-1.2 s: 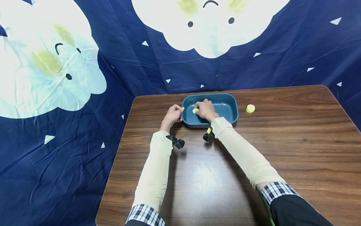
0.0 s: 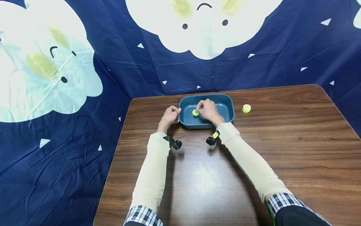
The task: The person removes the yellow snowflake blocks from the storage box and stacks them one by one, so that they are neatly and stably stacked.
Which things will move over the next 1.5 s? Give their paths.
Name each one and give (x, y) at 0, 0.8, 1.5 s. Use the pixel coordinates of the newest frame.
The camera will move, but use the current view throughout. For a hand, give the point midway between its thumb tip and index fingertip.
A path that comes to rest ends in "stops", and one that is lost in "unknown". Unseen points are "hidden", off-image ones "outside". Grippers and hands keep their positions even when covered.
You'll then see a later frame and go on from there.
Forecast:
yellow snowflake block: (196, 112) (206, 106) (231, 101)
right hand: (192, 110) (205, 103) (230, 98)

